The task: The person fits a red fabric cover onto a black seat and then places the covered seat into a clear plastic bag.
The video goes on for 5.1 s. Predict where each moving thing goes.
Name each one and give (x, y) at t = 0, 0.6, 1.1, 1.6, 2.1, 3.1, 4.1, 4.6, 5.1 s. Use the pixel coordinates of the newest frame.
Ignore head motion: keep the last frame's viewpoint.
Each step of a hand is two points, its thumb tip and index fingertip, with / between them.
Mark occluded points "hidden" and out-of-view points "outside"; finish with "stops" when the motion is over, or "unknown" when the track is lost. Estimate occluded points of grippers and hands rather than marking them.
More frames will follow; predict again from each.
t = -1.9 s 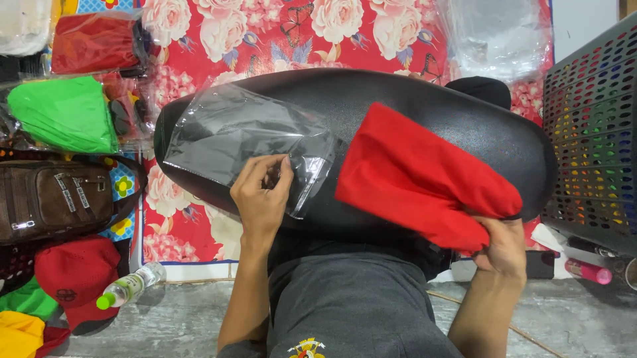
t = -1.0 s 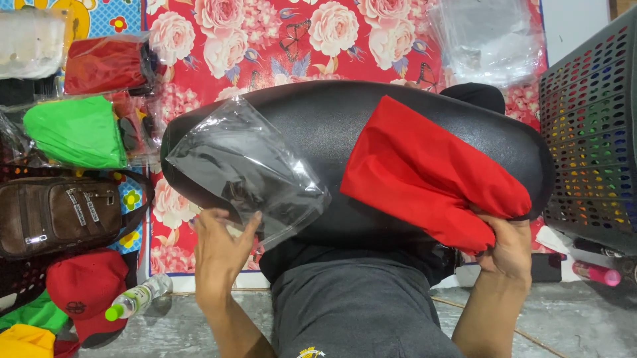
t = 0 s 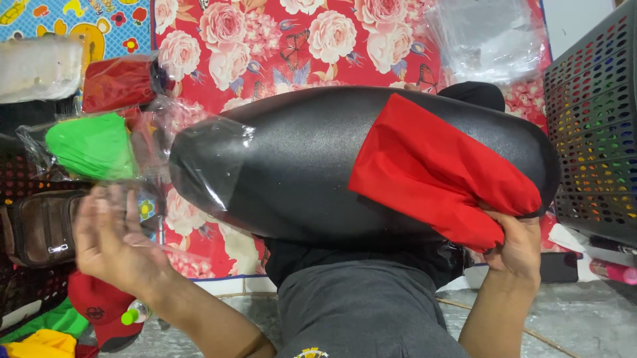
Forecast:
red fabric cover: (438, 172) (453, 172) (450, 168) (453, 169) (440, 170) (384, 213) (376, 194) (370, 191) (366, 188)
clear plastic bag: (194, 159) (150, 133) (246, 159) (264, 147) (264, 145) (257, 141) (278, 157) (257, 150) (254, 153)
left hand: (97, 205)/(87, 199) (243, 164)/(246, 142) (319, 170)/(319, 149) (326, 180)/(321, 137) (310, 204)/(311, 171) (294, 178)/(295, 171) (291, 187)/(296, 171) (284, 182)/(235, 140) (233, 152)/(198, 117)
right hand: (490, 214)/(503, 190) (500, 216)/(515, 192) (500, 216)/(515, 190) (501, 216)/(518, 189) (489, 214)/(504, 188) (443, 226)/(445, 198) (428, 215)/(428, 194) (418, 212)/(420, 189) (416, 208)/(416, 185)

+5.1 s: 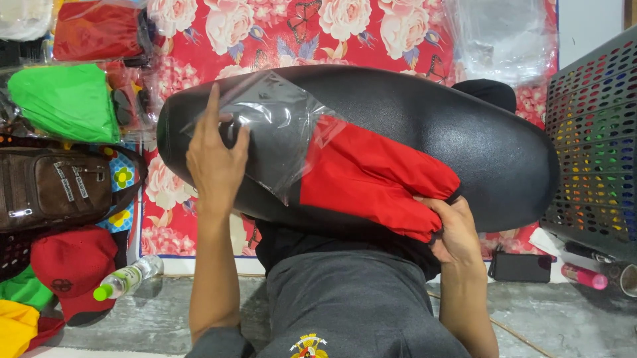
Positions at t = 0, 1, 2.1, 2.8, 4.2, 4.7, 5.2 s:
red fabric cover: (374, 179) (375, 181) (373, 176) (373, 174) (362, 175) (363, 191) (361, 194)
clear plastic bag: (267, 131) (268, 131) (259, 125) (255, 124) (249, 122) (254, 123) (258, 125)
left hand: (244, 129)/(212, 85) (264, 122)/(241, 94) (289, 186)/(302, 159) (287, 175)/(283, 165) (290, 184)/(283, 187) (313, 160)/(303, 145) (327, 153)/(321, 157)
right hand: (423, 204)/(425, 181) (425, 206)/(426, 183) (422, 204)/(424, 180) (421, 204)/(425, 179) (400, 211)/(412, 190) (394, 228)/(404, 207) (394, 230)/(396, 212)

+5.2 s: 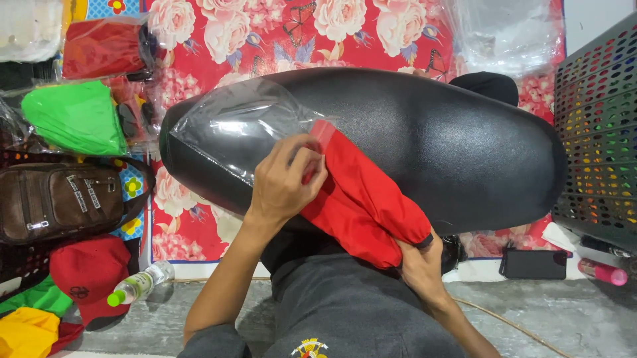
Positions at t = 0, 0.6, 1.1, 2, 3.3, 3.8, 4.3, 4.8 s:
red fabric cover: (358, 196) (360, 199) (357, 200) (357, 190) (385, 188) (381, 182) (369, 188) (365, 193)
clear plastic bag: (249, 131) (251, 132) (241, 136) (247, 139) (258, 140) (258, 142) (247, 146) (246, 143)
left hand: (320, 156)/(312, 161) (328, 145)/(332, 116) (335, 142)/(344, 118) (308, 184)/(297, 146) (312, 172)/(321, 158) (322, 178)/(330, 164) (324, 167)/(302, 132) (317, 146)/(319, 118)
right hand: (393, 231)/(394, 213) (396, 232)/(397, 207) (391, 223)/(389, 207) (390, 211)/(391, 190) (431, 211)/(431, 191) (422, 207)/(424, 188) (409, 209)/(410, 187) (403, 214)/(402, 196)

